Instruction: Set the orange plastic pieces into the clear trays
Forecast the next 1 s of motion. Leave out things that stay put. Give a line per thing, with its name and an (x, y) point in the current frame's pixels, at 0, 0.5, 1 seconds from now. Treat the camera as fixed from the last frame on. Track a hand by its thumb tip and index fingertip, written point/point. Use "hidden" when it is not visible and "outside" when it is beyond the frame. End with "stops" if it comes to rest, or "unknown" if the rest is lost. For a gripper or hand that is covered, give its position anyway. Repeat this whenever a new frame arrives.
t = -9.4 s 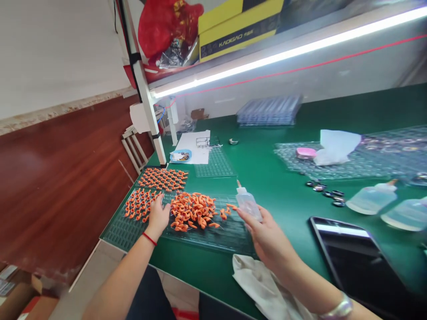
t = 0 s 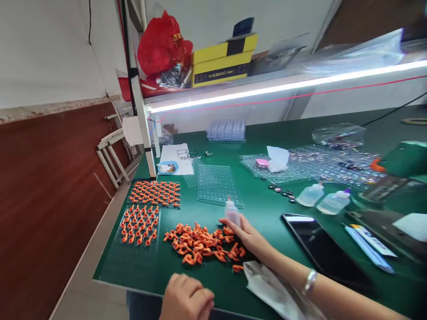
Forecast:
translucent glue bottle: (232, 214) (255, 230) (289, 257)
left hand: (217, 296)/(219, 292) (217, 264)/(221, 263) (223, 258)/(226, 255)
right hand: (224, 219)/(223, 217) (244, 234)/(234, 233) (288, 260)/(266, 253)

